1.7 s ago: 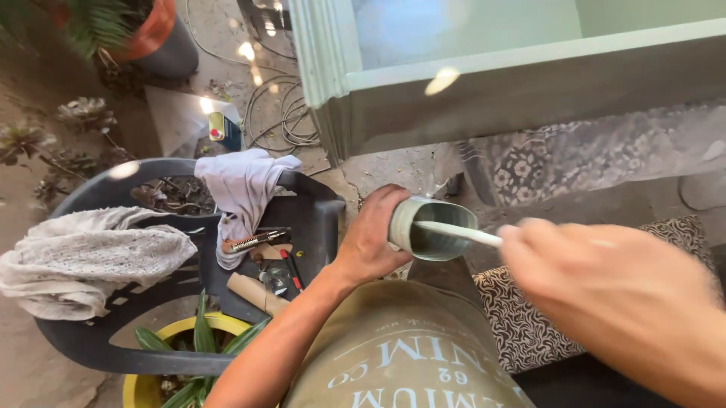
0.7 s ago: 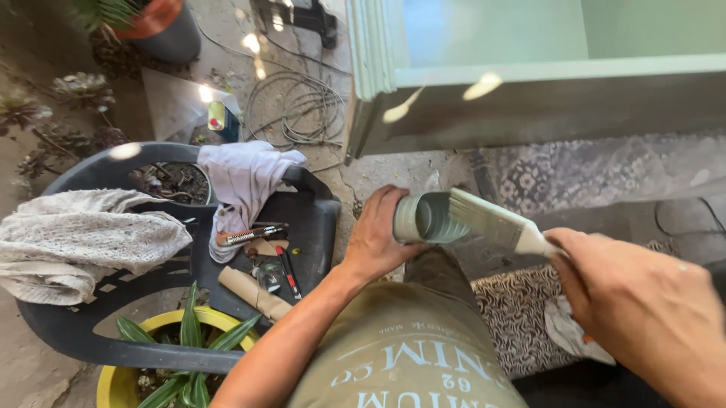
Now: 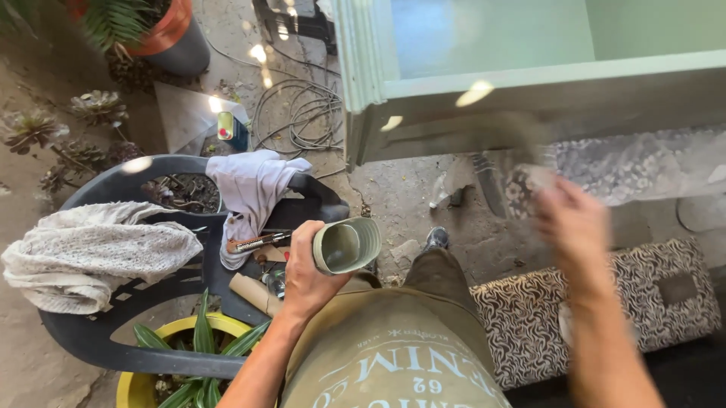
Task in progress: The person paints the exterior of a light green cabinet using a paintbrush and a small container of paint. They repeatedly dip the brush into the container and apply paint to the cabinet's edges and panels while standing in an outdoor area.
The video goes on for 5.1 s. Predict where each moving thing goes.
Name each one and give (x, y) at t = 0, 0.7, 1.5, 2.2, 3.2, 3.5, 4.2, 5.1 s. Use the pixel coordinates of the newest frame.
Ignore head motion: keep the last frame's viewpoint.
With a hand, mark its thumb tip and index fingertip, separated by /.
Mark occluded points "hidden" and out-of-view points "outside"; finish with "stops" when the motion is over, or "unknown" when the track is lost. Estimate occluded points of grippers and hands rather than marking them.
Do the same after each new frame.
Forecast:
light green plastic paint container: (347, 245) (339, 254) (337, 259) (345, 250) (354, 238) (359, 233) (362, 226) (425, 215)
white-handled paintbrush: (538, 170) (522, 199) (542, 187) (478, 184) (450, 165) outside outside (575, 177)
left hand: (356, 263)/(322, 223) (348, 271)/(312, 232) (345, 269)/(310, 229) (356, 267)/(320, 225) (369, 259)/(331, 213) (373, 257)/(337, 207) (377, 253)/(341, 201) (439, 237)/(413, 181)
right hand: (534, 193)/(546, 176) (517, 215)/(519, 204) (538, 206)/(544, 188) (491, 208)/(482, 192) (488, 200)/(480, 178) (718, 206)/(725, 199) (712, 220)/(705, 207) (607, 193)/(601, 186)

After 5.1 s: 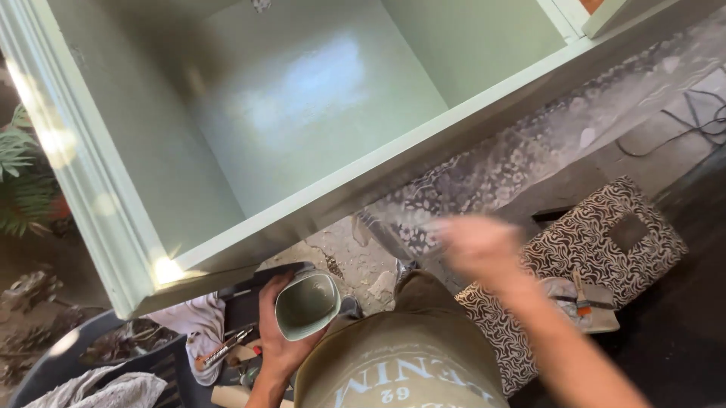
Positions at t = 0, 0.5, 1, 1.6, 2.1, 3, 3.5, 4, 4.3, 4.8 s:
light green plastic paint container: (307, 305) (334, 309) (305, 320) (303, 318) (327, 306) (433, 264) (445, 271) (465, 247) (469, 232) (439, 234)
white-handled paintbrush: (417, 222) (613, 149) (465, 164) (547, 163) (543, 181) (500, 278) (453, 262) (490, 246) (541, 220) (616, 152)
left hand: (329, 319)/(284, 279) (353, 324)/(306, 287) (325, 337)/(279, 294) (320, 340)/(283, 287) (342, 320)/(310, 275) (421, 291)/(408, 235) (446, 293)/(429, 241) (458, 274)/(437, 221) (460, 258)/(442, 206) (444, 260)/(421, 207)
right hand: (449, 227)/(442, 222) (620, 174)/(608, 182) (490, 166)/(500, 167) (519, 177)/(520, 169) (509, 186)/(508, 181) (587, 309)/(551, 287) (487, 279)/(487, 287) (542, 269)/(542, 282) (605, 257)/(591, 245) (618, 191)/(621, 163)

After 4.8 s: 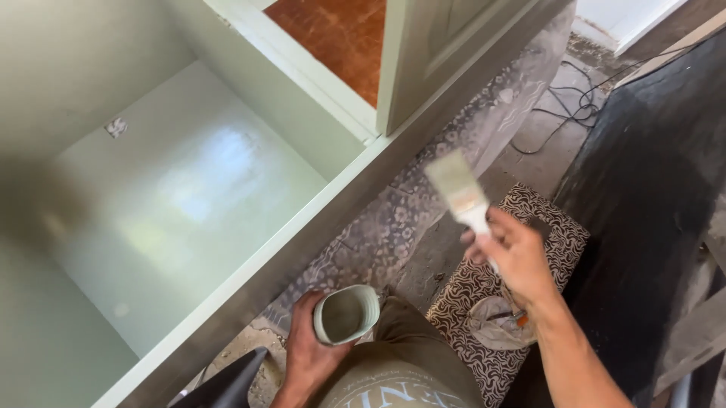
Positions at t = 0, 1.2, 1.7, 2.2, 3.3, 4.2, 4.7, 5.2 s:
light green plastic paint container: (346, 314) (323, 336) (340, 316) (352, 301) (357, 296) (353, 294) (348, 298) (366, 295)
white-handled paintbrush: (467, 203) (522, 93) (533, 87) (549, 94) (530, 126) (450, 155) (437, 171) (439, 158)
left hand: (358, 339)/(322, 292) (341, 347)/(300, 314) unknown
right hand: (479, 240)/(477, 210) (515, 126)/(518, 118) (529, 117)/(534, 102) (546, 112)/(546, 98) (535, 144)/(543, 131) (465, 169)/(451, 173) (449, 185)/(457, 191) (450, 179)/(451, 188)

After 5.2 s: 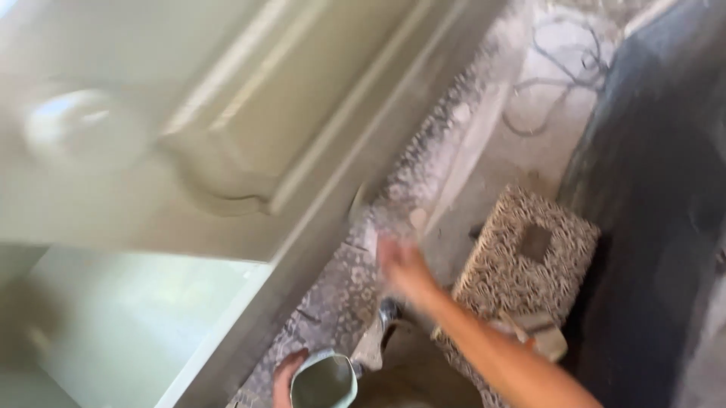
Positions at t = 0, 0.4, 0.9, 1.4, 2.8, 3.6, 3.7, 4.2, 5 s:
light green plastic paint container: (323, 381) (327, 389) outside outside outside outside outside outside outside
white-handled paintbrush: (369, 232) (417, 330) outside outside (305, 372) (361, 276) (335, 292) (341, 263) (365, 268)
left hand: (314, 382)/(302, 358) outside/(302, 362) outside outside outside outside outside outside outside
right hand: (384, 253)/(385, 264) (466, 365)/(445, 335) outside outside (336, 373)/(329, 373) (367, 303)/(363, 295) (346, 314)/(341, 316) (358, 293)/(357, 280) (363, 295)/(351, 289)

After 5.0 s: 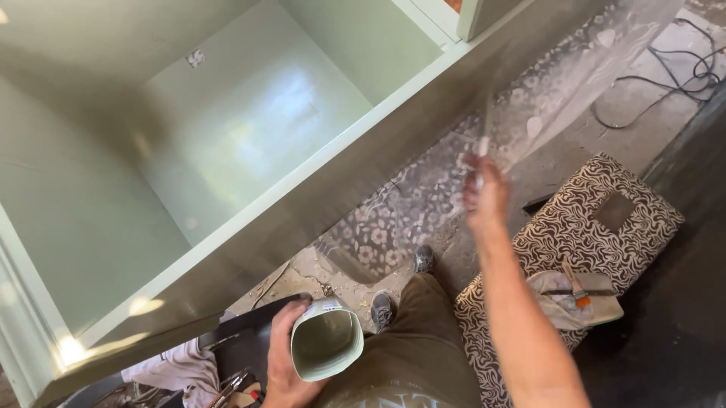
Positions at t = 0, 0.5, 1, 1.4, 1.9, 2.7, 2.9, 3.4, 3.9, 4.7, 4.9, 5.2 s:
light green plastic paint container: (327, 340) (330, 333) (334, 340) (333, 338) (335, 342) (331, 382) (324, 379) (337, 365) (370, 289) (398, 269) (416, 251) (435, 225)
white-handled paintbrush: (484, 138) (478, 134) (455, 149) (462, 155) (450, 161) (409, 166) (565, 103) (466, 130) (443, 294) (379, 269) (413, 246) (548, 192)
left hand: (342, 356)/(303, 305) (346, 356)/(309, 302) (348, 360)/(310, 307) (352, 360)/(309, 310) (351, 359)/(309, 309) (348, 402)/(299, 350) (344, 397)/(289, 351) (360, 385)/(301, 332) (371, 318)/(334, 265) (405, 299)/(363, 241) (421, 287)/(383, 225) (432, 254)/(406, 200)
right hand: (472, 166)/(459, 160) (467, 175)/(459, 187) (449, 181)/(438, 177) (455, 190)/(444, 201) (440, 192)/(423, 194) (448, 180)/(418, 172) (566, 133)/(576, 144) (489, 146)/(488, 151) (469, 304)/(412, 253) (415, 288)/(445, 289) (460, 267)/(477, 262) (624, 212)/(577, 174)

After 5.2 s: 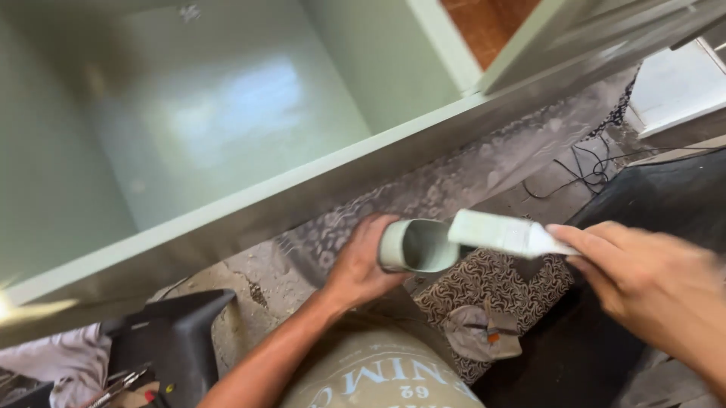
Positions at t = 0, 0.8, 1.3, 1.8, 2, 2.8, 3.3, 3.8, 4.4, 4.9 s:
light green plastic paint container: (419, 246) (436, 267) (417, 280) (422, 274) (418, 279) (421, 283) (434, 275) (436, 265) (416, 254) (439, 246)
white-handled paintbrush: (524, 238) (487, 181) (510, 165) (494, 146) (423, 230) (450, 170) (461, 165) (441, 172) (529, 165) (490, 174)
left hand: (409, 272)/(398, 217) (438, 287)/(406, 233) (421, 292)/(395, 244) (429, 286)/(405, 238) (415, 277)/(398, 243) (418, 276)/(402, 246) (427, 269)/(415, 239) (427, 256)/(419, 231) (418, 256)/(397, 230) (432, 242)/(420, 223)
right hand: (579, 267)/(551, 229) (486, 209)/(482, 198) (494, 192)/(496, 182) (486, 183)/(491, 170) (445, 233)/(430, 228) (444, 197)/(441, 188) (461, 182)/(455, 178) (443, 197)/(432, 202) (516, 187)/(519, 181) (496, 189)/(491, 178)

